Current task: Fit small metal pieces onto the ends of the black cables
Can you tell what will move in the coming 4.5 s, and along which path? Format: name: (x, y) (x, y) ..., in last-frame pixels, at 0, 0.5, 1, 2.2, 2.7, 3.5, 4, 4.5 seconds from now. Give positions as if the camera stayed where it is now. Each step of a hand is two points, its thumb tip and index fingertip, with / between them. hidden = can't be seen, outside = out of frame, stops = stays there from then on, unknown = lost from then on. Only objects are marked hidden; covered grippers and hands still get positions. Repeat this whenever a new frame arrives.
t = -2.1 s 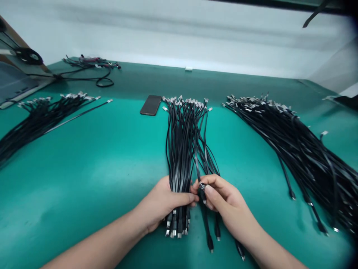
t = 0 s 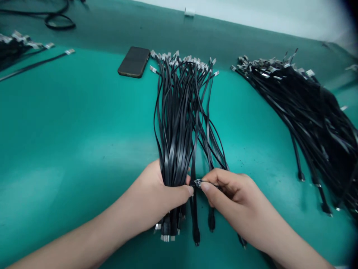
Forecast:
small metal clipper tool: (204, 184) (210, 178) (200, 178) (208, 211) (189, 217) (202, 180) (209, 179) (205, 182)
single flat black cable: hidden hidden hidden hidden hidden (193, 132) (203, 133) (202, 134)
left hand: (194, 189)/(187, 179) (196, 190)/(188, 181) (196, 190)/(193, 188) (198, 187)/(194, 177) (200, 185)/(189, 177) (199, 191)/(192, 181) (197, 187)/(189, 181) (197, 186)/(187, 184)
right hand: (200, 181)/(203, 198) (206, 176)/(208, 192) (199, 174)/(193, 179) (209, 207)/(202, 214) (188, 216)/(181, 223) (206, 176)/(196, 175) (206, 178)/(207, 191) (202, 182)/(204, 196)

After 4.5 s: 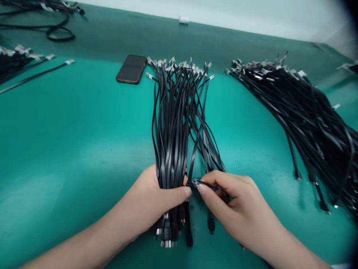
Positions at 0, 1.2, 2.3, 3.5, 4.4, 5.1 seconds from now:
small metal clipper tool: (202, 184) (205, 181) (202, 183) (202, 181) (209, 182) (193, 212)
left hand: (194, 188)/(185, 187) (193, 189)/(188, 184) (197, 192)/(183, 185) (197, 192)/(181, 186) (195, 184)/(192, 177) (195, 189)/(189, 175)
right hand: (198, 184)/(202, 198) (203, 177)/(198, 184) (200, 184)/(198, 194) (203, 178)/(202, 189) (208, 180)/(200, 187) (193, 205)/(189, 215)

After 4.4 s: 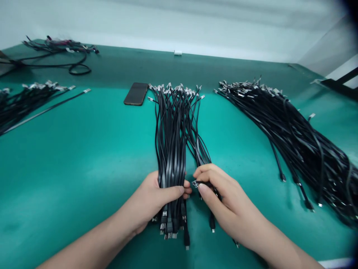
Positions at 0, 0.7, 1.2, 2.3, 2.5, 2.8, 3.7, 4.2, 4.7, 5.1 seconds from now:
small metal clipper tool: (201, 184) (189, 209) (194, 181) (201, 183) (202, 178) (200, 173) (196, 189) (195, 189) (198, 182) (195, 187)
single flat black cable: hidden hidden (200, 150) (197, 150) (198, 148) (203, 145) (196, 142) stops
left hand: (190, 186)/(189, 182) (190, 191)/(186, 180) (194, 196)/(186, 187) (192, 193)/(184, 187) (192, 195)/(186, 187) (193, 196)/(186, 188) (191, 194)/(181, 189) (192, 194)/(180, 191) (191, 193)/(181, 189) (193, 192)/(183, 187)
right hand: (200, 182)/(195, 188) (189, 204)/(186, 212) (193, 180)/(187, 183) (198, 185)/(197, 192) (201, 175)/(196, 180) (200, 169)/(195, 176) (193, 190)/(193, 200) (192, 188)/(193, 200) (195, 181)/(196, 192) (193, 187)/(196, 199)

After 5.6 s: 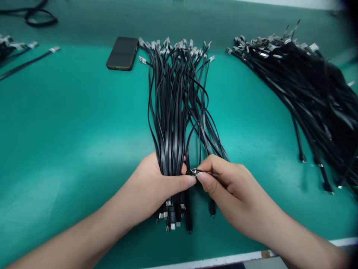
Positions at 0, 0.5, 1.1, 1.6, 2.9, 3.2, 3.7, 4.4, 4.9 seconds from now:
small metal clipper tool: (201, 172) (210, 169) (202, 172) (197, 180) (194, 162) (197, 160) (197, 162) (201, 169) (200, 171)
left hand: (196, 176)/(181, 174) (192, 168)/(190, 164) (190, 174)/(189, 166) (195, 170)/(188, 162) (195, 176)/(190, 172) (195, 169)/(189, 167) (196, 169)/(191, 168) (197, 173)/(186, 175) (196, 174)/(185, 175)
right hand: (198, 171)/(202, 186) (215, 167)/(204, 171) (201, 170)/(194, 178) (197, 180)/(190, 185) (194, 160)/(184, 162) (199, 158)/(190, 160) (197, 160)/(190, 160) (198, 169)/(199, 179) (198, 172)/(198, 182)

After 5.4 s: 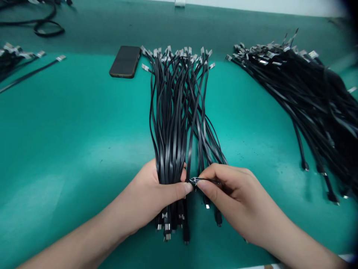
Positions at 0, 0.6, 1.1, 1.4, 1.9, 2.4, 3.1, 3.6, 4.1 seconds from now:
small metal clipper tool: (200, 180) (202, 177) (199, 179) (200, 180) (199, 182) (198, 178) (197, 180) (206, 190) (205, 166)
left hand: (196, 184)/(183, 185) (198, 186)/(182, 186) (197, 187)/(183, 184) (196, 186)/(182, 184) (194, 186)/(181, 185) (197, 187)/(184, 185) (201, 185)/(186, 185) (191, 173)/(190, 170) (187, 187)/(191, 167)
right hand: (199, 179)/(204, 195) (198, 177)/(202, 191) (197, 180)/(200, 195) (197, 181)/(203, 198) (196, 182)/(205, 200) (198, 177)/(198, 193) (195, 176)/(198, 193) (207, 188)/(197, 190) (206, 170)/(202, 175)

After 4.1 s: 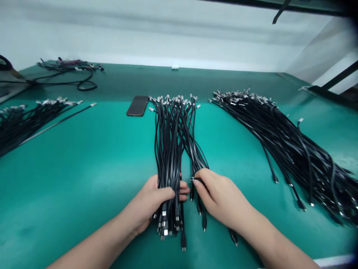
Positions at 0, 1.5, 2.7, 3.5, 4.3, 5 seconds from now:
small metal clipper tool: (195, 179) (185, 215) (192, 171) (195, 187) (194, 189) (204, 174)
single flat black cable: hidden (179, 156) (192, 148) (194, 150) stops
left hand: (182, 193)/(185, 180) (183, 191)/(183, 182) (188, 187)/(182, 185) stops
right hand: (196, 182)/(194, 188) (185, 213)/(183, 222) (193, 173)/(189, 172) (192, 187)/(193, 200) (191, 189)/(195, 202) (202, 175)/(199, 184)

